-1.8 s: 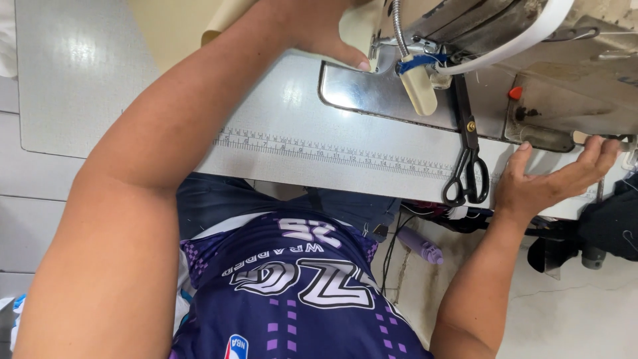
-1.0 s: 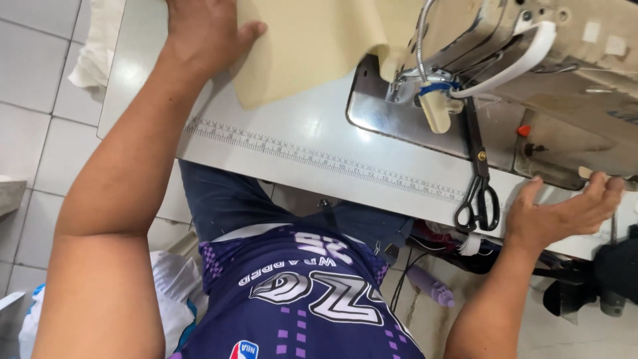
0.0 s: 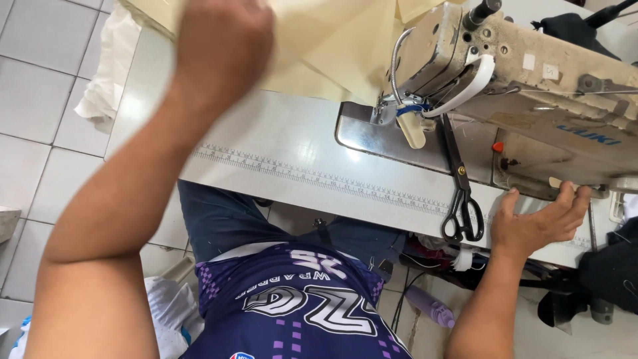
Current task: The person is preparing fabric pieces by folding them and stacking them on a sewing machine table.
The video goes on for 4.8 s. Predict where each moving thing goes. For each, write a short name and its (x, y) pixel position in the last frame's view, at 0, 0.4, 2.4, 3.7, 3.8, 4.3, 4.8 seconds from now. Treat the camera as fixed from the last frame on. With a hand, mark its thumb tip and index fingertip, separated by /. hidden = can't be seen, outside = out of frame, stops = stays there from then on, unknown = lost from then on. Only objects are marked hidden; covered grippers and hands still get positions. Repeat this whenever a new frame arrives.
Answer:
beige fabric piece: (314, 50) (310, 73) (285, 73) (245, 81) stops
beige fabric piece: hidden hidden (212, 21) (342, 132) (339, 137) (342, 138) (346, 147)
left hand: (263, 61)/(262, 58) (366, 151)/(363, 123) (254, 15)/(246, 20) unknown
right hand: (516, 193)/(566, 185) (516, 192)/(566, 183) (340, 192)/(352, 180) (382, 188)/(396, 172) (379, 191)/(396, 173) stops

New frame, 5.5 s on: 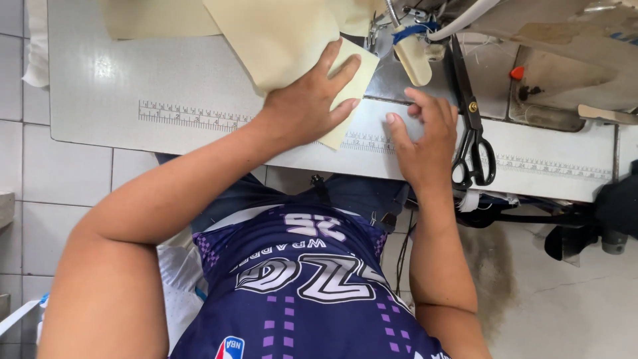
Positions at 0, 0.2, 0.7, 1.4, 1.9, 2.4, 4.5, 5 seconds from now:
beige fabric piece: (164, 18) (164, 18) (164, 18) (164, 18) (205, 23) (217, 22) outside outside
beige fabric piece: (299, 55) (295, 50) (296, 47) (294, 51) (304, 49) (312, 37) outside outside
left hand: (356, 103)/(356, 61) (361, 93)/(357, 48) (365, 86)/(362, 39) (365, 88)/(371, 48) (361, 122)/(352, 99) (355, 116)/(354, 95) unknown
right hand: (392, 117)/(405, 94) (388, 115)/(399, 92) (526, 108)/(587, 100) (521, 110)/(589, 103) (534, 122)/(588, 105) stops

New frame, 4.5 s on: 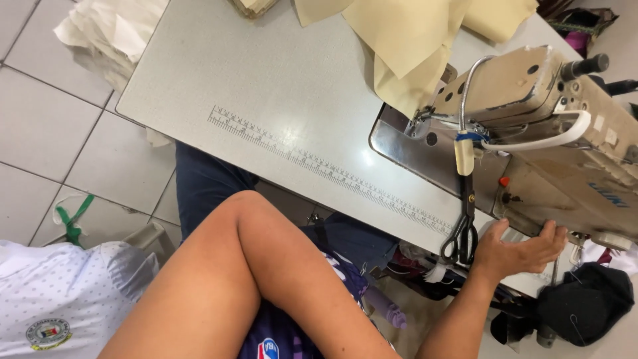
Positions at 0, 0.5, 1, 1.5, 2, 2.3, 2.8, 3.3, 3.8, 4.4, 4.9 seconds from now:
beige fabric piece: hidden hidden outside outside outside outside outside (307, 88) (309, 90) (320, 99) (323, 113)
right hand: (506, 223)/(550, 224) (506, 222)/(551, 223) (504, 220)/(549, 222) (504, 221)/(549, 224) (503, 221)/(549, 224) (503, 222)/(548, 224) (503, 222)/(548, 224) (505, 222)/(550, 223) (505, 223)/(549, 223) (508, 222)/(553, 225) (466, 209)/(478, 205)

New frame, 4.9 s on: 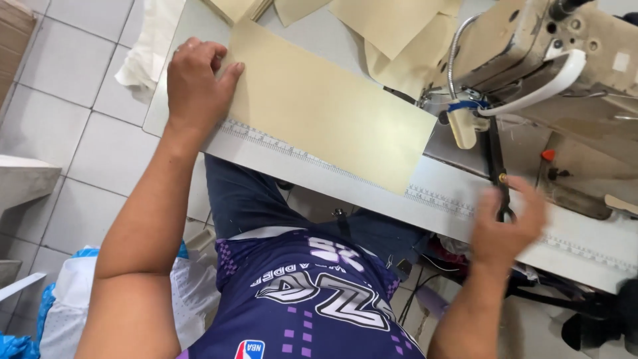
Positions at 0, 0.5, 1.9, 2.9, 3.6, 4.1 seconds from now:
beige fabric piece: (324, 110) (329, 112) (312, 102) (304, 89) (316, 71) (314, 58)
left hand: (238, 66)/(224, 62) (245, 66)/(230, 50) (399, 180)/(416, 139) (398, 173)/(414, 126) (406, 148)/(417, 94) (418, 121)/(436, 67)
right hand: (491, 189)/(503, 183) (414, 180)/(426, 175) (502, 196)/(519, 191) (584, 213)/(609, 204) (567, 204)/(624, 202) (568, 204)/(624, 203)

